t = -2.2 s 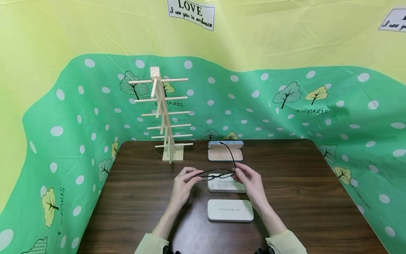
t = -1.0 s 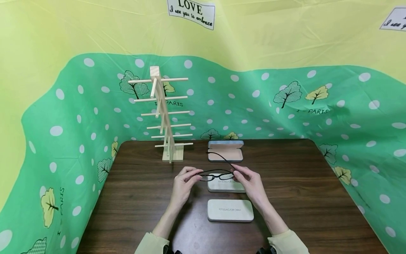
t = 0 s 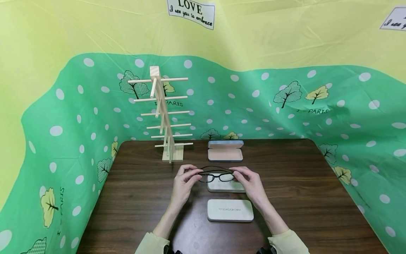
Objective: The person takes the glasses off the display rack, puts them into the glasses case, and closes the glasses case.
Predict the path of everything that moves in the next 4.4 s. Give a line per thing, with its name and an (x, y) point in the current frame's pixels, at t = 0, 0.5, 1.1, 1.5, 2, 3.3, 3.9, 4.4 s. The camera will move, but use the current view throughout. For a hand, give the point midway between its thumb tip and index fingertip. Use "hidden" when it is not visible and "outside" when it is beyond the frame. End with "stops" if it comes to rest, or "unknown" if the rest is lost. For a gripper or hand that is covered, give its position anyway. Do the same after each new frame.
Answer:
black-framed glasses: (216, 176) (217, 176) (220, 173) (221, 169) (221, 167) (225, 154) stops
left hand: (207, 174) (208, 174) (211, 170) (212, 168) (211, 166) (215, 154) (216, 152) (216, 151)
right hand: (238, 171) (239, 171) (241, 168) (242, 164) (243, 162) (245, 151) stops

